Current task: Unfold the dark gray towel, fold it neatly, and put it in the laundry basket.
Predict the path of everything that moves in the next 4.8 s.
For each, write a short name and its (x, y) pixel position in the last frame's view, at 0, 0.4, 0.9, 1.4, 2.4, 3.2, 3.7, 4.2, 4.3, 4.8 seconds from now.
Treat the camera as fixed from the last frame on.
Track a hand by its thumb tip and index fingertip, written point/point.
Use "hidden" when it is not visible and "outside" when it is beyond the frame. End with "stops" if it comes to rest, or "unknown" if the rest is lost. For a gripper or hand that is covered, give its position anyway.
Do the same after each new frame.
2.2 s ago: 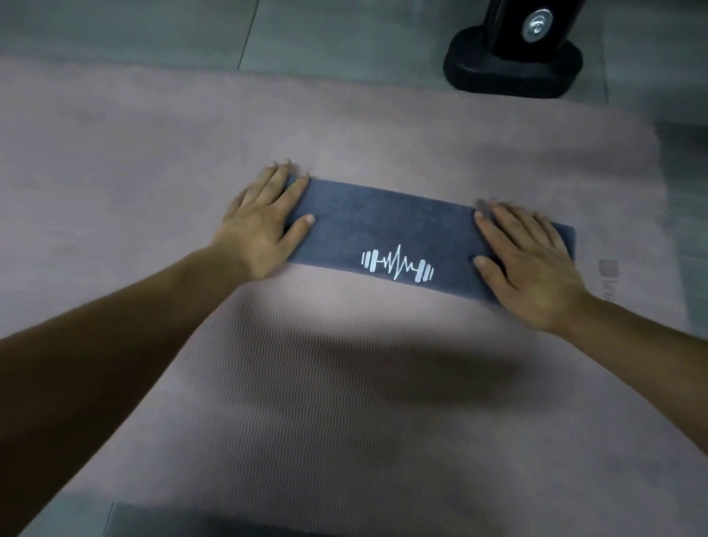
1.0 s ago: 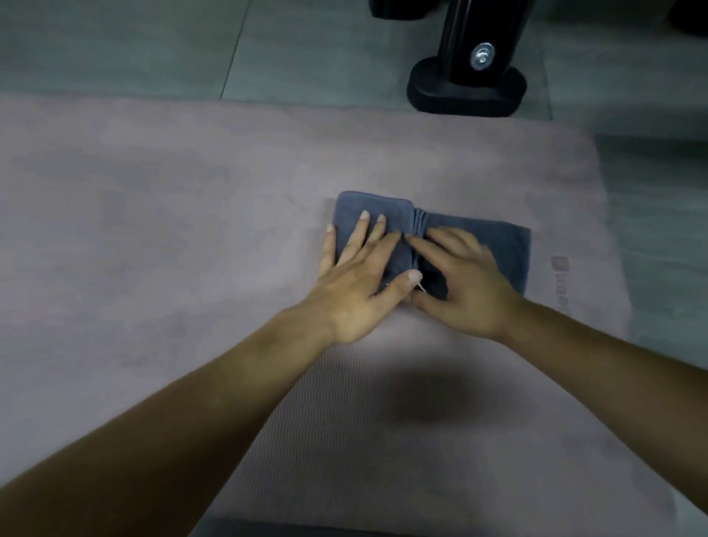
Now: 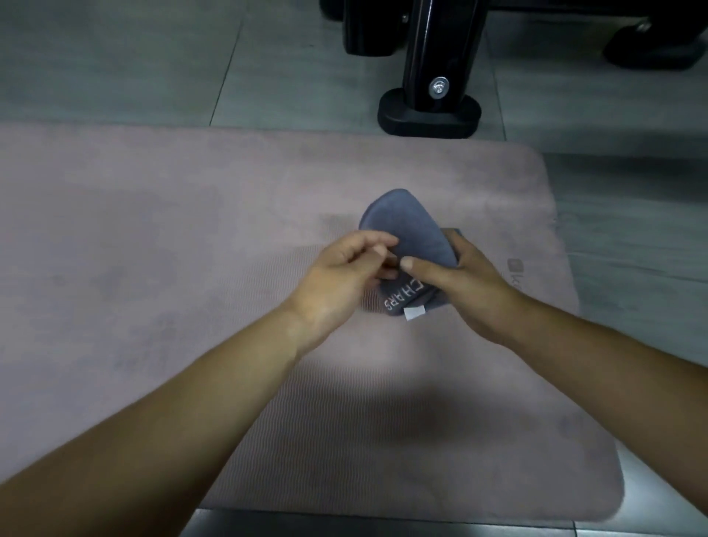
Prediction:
dark gray towel with white logo: (409, 246) (413, 305) (402, 305) (370, 285) hidden hidden hidden outside outside outside
left hand: (380, 248)/(394, 245) (406, 311)/(389, 273) (398, 275)/(373, 298) (350, 248)/(343, 274) unknown
right hand: (400, 262)/(408, 241) (434, 299)/(412, 280) (421, 299)/(418, 304) (388, 273)/(399, 275) unknown

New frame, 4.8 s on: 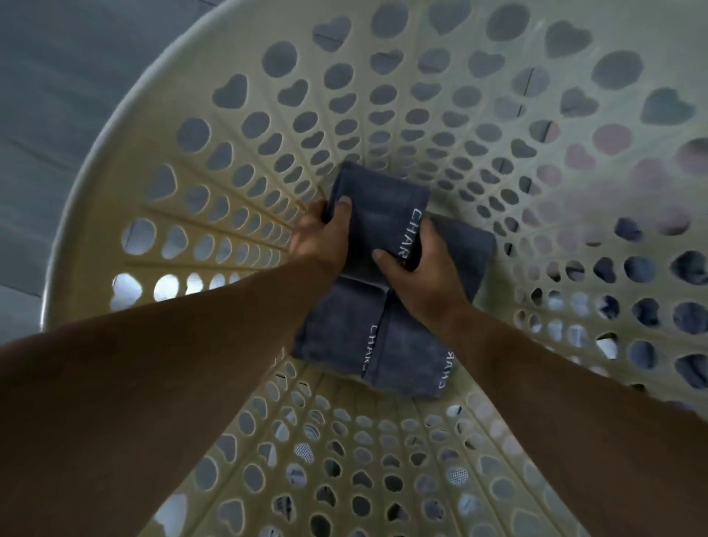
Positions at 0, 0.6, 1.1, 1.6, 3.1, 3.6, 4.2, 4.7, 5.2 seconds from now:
dark gray towel with white logo: (378, 223) (376, 226) (398, 226) (398, 226) (398, 226) (398, 226) hidden hidden hidden
left hand: (346, 193)/(343, 202) (349, 187)/(334, 203) (437, 202)/(408, 171) unknown
right hand: (374, 251)/(397, 221) (371, 250)/(403, 222) (550, 379)/(559, 337) unknown

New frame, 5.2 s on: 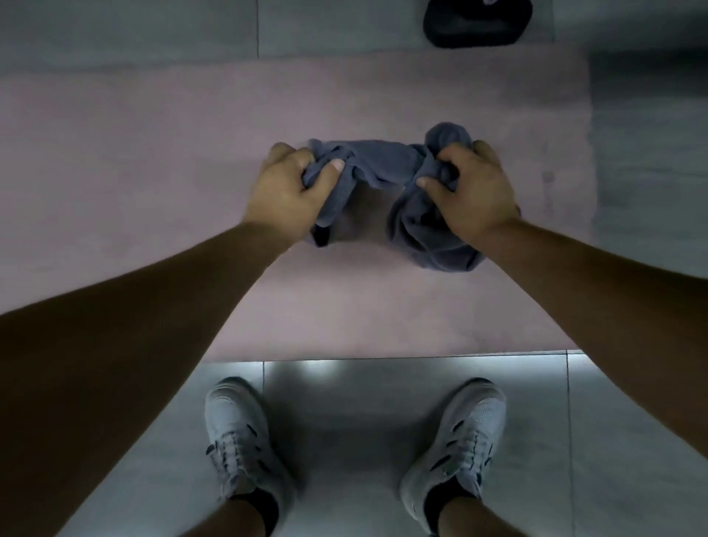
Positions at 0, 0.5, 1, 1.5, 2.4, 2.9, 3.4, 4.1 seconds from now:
dark gray towel with white logo: (400, 183) (380, 222) (380, 214) (363, 208) (332, 190) (333, 176) (256, 188) (159, 187)
left hand: (333, 164)/(311, 191) (316, 185)/(290, 173) (354, 173)/(346, 182) (370, 152)/(362, 150) (302, 119)/(299, 116) (241, 103)/(242, 102) (45, 159)/(49, 158) (41, 282)/(55, 279)
right hand: (422, 180)/(437, 166) (407, 199)/(423, 190) (381, 184)/(395, 188) (367, 137)/(347, 101) (341, 133)/(346, 129) (373, 132)/(380, 141) (331, 140)/(335, 141) (53, 88)/(65, 84)

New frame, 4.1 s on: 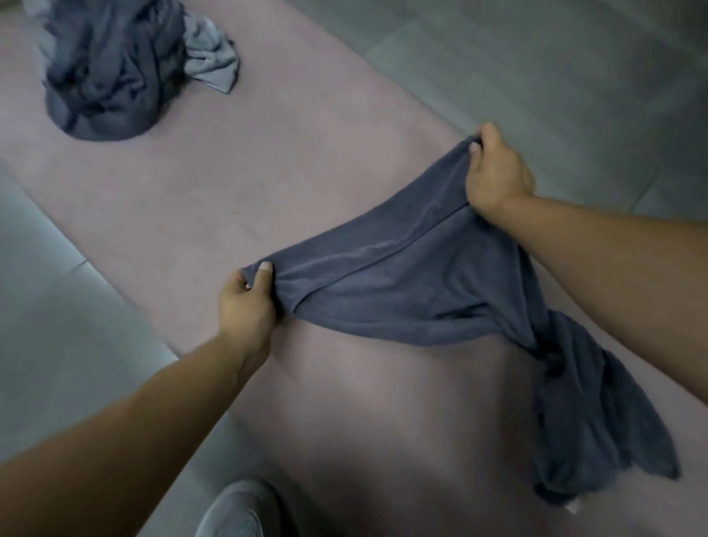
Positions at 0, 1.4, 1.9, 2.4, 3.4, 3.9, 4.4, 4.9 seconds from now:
dark gray towel with white logo: (476, 293) (507, 286) (510, 327) (544, 353) (568, 417) (570, 387) (620, 440) (627, 419)
left hand: (264, 261)/(273, 268) (521, 302)/(520, 284) (484, 293)/(484, 292) (516, 362)/(529, 353) (569, 459)/(581, 419) (614, 364)/(613, 371) outside/(681, 456) (679, 369)/(660, 376)
right hand: (479, 140)/(481, 142) (540, 365)/(585, 329) (626, 380)/(636, 388) (608, 443)/(617, 443) (570, 453)/(580, 437) (600, 446)/(621, 431) outside outside

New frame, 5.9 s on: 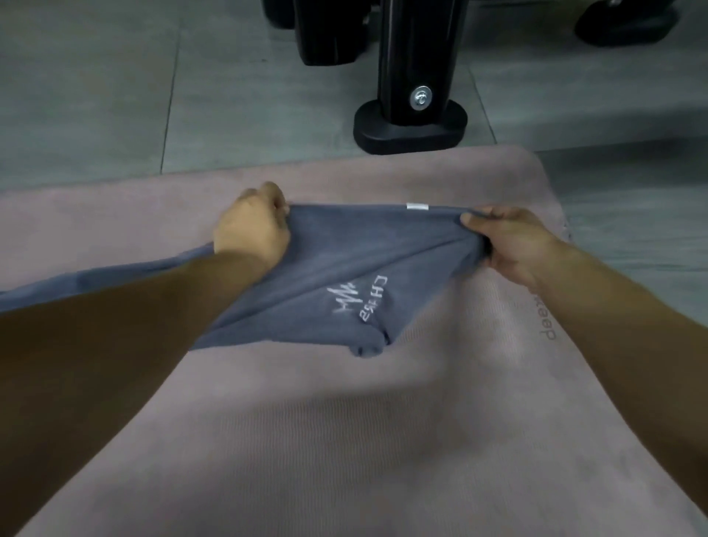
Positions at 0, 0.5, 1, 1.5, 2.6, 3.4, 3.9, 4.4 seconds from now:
dark gray towel with white logo: (260, 299) (202, 292) (195, 296) (201, 301) (221, 342) (225, 354) (175, 361) (150, 355)
left hand: (277, 207)/(276, 209) (322, 300)/(313, 277) (327, 292)/(320, 276) (329, 318)/(317, 280) (347, 369)/(327, 314) (208, 252)/(210, 236) (166, 224)/(161, 229) (171, 231)/(163, 221)
right hand: (460, 219)/(460, 220) (421, 270)/(427, 283) (445, 280)/(448, 297) (430, 396)/(428, 366) (499, 387)/(505, 404) (393, 258)/(387, 248) (360, 206)/(366, 208) (230, 250)/(242, 218)

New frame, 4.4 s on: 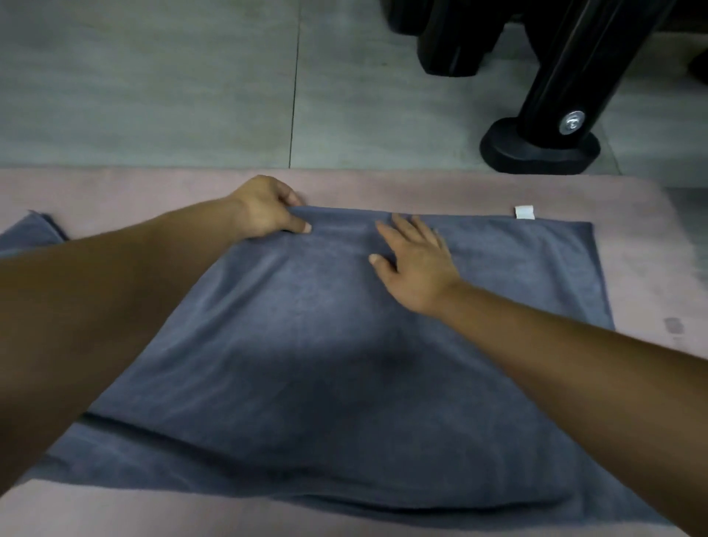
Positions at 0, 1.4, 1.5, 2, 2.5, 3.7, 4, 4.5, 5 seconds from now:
dark gray towel with white logo: (277, 354) (278, 355) (285, 357) (298, 356) (304, 354) (312, 303) (315, 305) (324, 316) (289, 319)
left hand: (313, 229)/(303, 218) (93, 211)/(75, 207) (64, 185)/(58, 186) (27, 213)/(14, 224) outside outside outside outside (280, 500)/(273, 493)
right hand: (375, 255)/(380, 223) (191, 261)/(220, 220) (140, 261)/(162, 215) (104, 277)/(134, 232) (108, 276)/(136, 231) (118, 485)/(139, 440) (148, 512)/(160, 480) outside/(148, 492) (510, 523)/(485, 487)

